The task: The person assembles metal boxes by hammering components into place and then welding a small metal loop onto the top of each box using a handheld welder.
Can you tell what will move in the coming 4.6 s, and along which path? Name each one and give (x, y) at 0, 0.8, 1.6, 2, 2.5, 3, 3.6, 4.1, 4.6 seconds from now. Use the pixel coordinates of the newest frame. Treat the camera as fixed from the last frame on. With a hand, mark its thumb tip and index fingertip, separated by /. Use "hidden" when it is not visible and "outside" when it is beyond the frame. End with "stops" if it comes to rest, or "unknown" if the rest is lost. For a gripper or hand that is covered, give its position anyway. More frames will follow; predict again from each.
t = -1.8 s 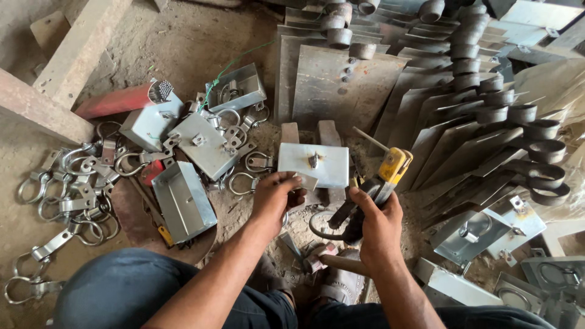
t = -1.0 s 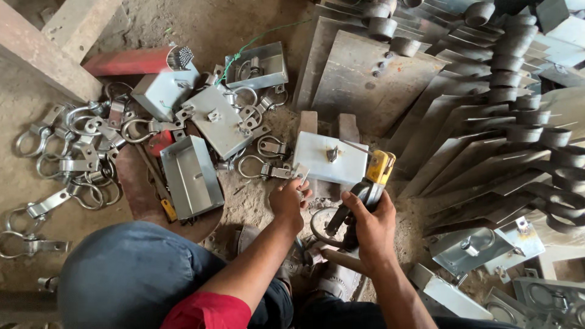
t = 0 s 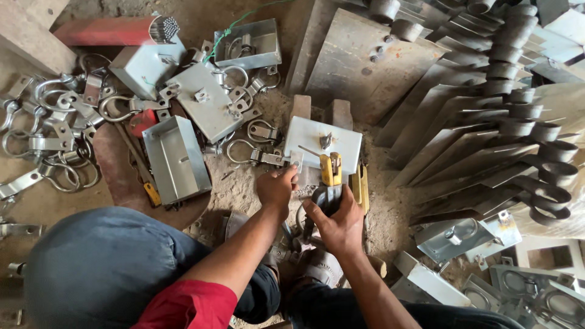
yellow and black welding electrode holder: (332, 185) (330, 185) (327, 187) (327, 188) (327, 187) (328, 189) (327, 188) (348, 184) (338, 195)
left hand: (295, 167)/(295, 171) (295, 168)/(293, 172) (295, 168)/(293, 174) (295, 168)/(292, 176) (295, 168)/(294, 176) (291, 173)/(293, 176) (289, 173)/(281, 172) (294, 169)/(290, 169) (301, 189)/(300, 194)
right hand: (306, 202)/(325, 195) (304, 202)/(325, 196) (302, 204)/(324, 200) (304, 205)/(322, 199) (303, 204)/(322, 198) (305, 207)/(322, 200) (303, 208)/(320, 199) (320, 195)/(336, 192) (313, 208)/(330, 203)

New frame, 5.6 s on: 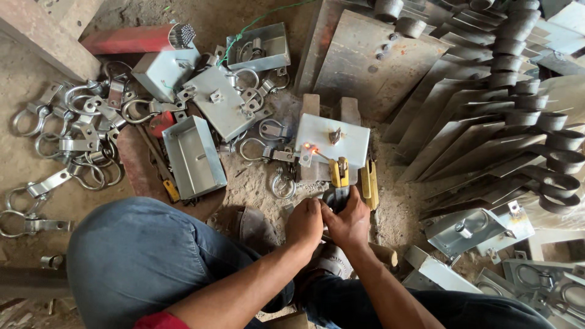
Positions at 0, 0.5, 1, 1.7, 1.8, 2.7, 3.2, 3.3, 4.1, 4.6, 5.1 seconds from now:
yellow and black welding electrode holder: (340, 187) (341, 188) (340, 188) (346, 187) (345, 187) (343, 188) (357, 186) (358, 181) (352, 180) (352, 179) (318, 192)
left hand: (313, 200)/(318, 209) (315, 208)/(318, 204) (315, 205)/(321, 207) (319, 198)/(328, 206) (319, 199)/(328, 206) (318, 200)/(326, 202) (325, 198)/(333, 204) (326, 195)/(332, 199) (324, 195)/(331, 196) (324, 193)/(331, 198) (299, 202)/(321, 204)
right hand: (320, 202)/(342, 192) (323, 205)/(337, 194) (323, 204)/(340, 193) (326, 200)/(340, 194) (326, 200)/(340, 194) (325, 201)/(340, 193) (332, 197)/(347, 189) (334, 194)/(351, 187) (331, 194)/(348, 190) (331, 191)/(348, 191) (313, 207)/(330, 185)

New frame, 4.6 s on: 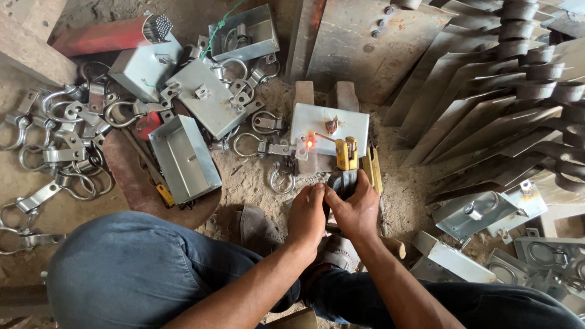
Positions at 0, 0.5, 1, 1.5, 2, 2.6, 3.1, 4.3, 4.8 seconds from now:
yellow and black welding electrode holder: (346, 171) (312, 186) (307, 187) (307, 189) (307, 188) (310, 187) stops
left hand: (318, 188)/(326, 192) (294, 197)/(316, 198) (290, 199)/(313, 203) (291, 201)/(312, 204) (290, 201)/(311, 203) (292, 199)/(308, 201) (293, 200)/(310, 204) (294, 197)/(313, 197) (294, 197)/(311, 198)
right hand: (325, 186)/(342, 184) (307, 203)/(323, 179) (305, 207)/(321, 177) (304, 210)/(321, 179) (304, 210)/(321, 179) (306, 204)/(316, 191) (306, 207)/(322, 182) (305, 203)/(322, 176) (305, 204)/(323, 177)

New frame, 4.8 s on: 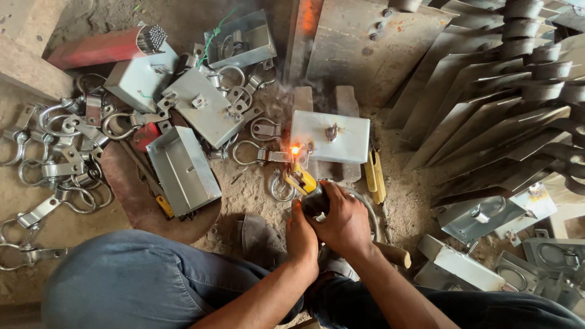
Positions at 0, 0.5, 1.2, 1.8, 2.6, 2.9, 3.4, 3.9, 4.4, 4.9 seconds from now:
yellow and black welding electrode holder: (311, 191) (349, 181) (343, 182) (350, 183) (354, 178) (360, 173) (347, 178) (345, 179) (345, 180) (362, 174)
left hand: (293, 203)/(311, 203) (322, 195)/(334, 204) (319, 196)/(328, 203) (323, 196)/(335, 205) (323, 193)/(333, 198) (322, 193)/(328, 192) (323, 206)/(334, 210) (325, 207)/(326, 209) (323, 210)/(324, 208) (327, 201)/(337, 203)
right hand: (303, 210)/(321, 182) (329, 200)/(343, 195) (324, 201)/(341, 195) (329, 200)/(349, 184) (327, 193)/(348, 189) (332, 187)/(351, 184) (327, 193)/(340, 194) (327, 196)/(339, 196) (328, 197)/(339, 192) (336, 185)/(353, 178)

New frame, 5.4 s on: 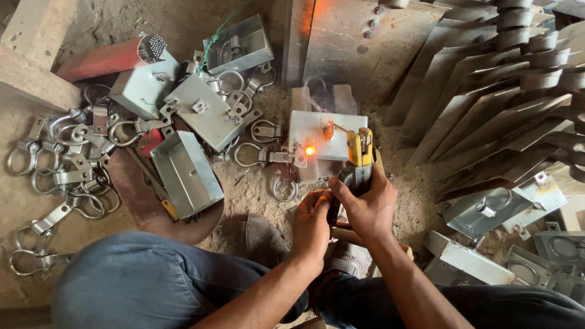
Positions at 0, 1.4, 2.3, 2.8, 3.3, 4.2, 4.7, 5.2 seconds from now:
yellow and black welding electrode holder: (360, 166) (406, 153) (397, 169) (393, 170) (387, 171) (375, 152) (371, 154) (370, 152)
small metal angle bracket with hole: hidden (274, 150) (337, 113) (329, 121) (338, 116) (340, 114) stops
left hand: (326, 196)/(335, 196) (286, 162)/(286, 133) (334, 107)/(335, 106) (340, 115)/(337, 115) (340, 111)/(345, 107) (337, 110)/(343, 103) (335, 111)/(342, 102) (338, 109)/(340, 97)
right hand: (333, 179)/(351, 175) (375, 155)/(385, 164) (372, 173)/(378, 180) (366, 175)/(375, 180) (358, 179)/(370, 183) (351, 157)/(364, 166) (347, 160)/(361, 169) (345, 160)/(361, 168)

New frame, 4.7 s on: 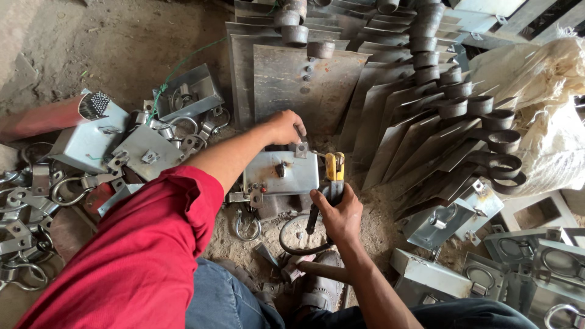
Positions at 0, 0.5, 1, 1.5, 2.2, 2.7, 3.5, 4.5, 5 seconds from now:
left hand: (297, 144)/(301, 134) (299, 142)/(299, 131) (305, 125)/(300, 128) (304, 119)/(300, 129) (299, 144)/(298, 130) (301, 131)/(299, 131) (304, 125)/(300, 129) (303, 124)/(297, 131) (302, 127)/(308, 124)

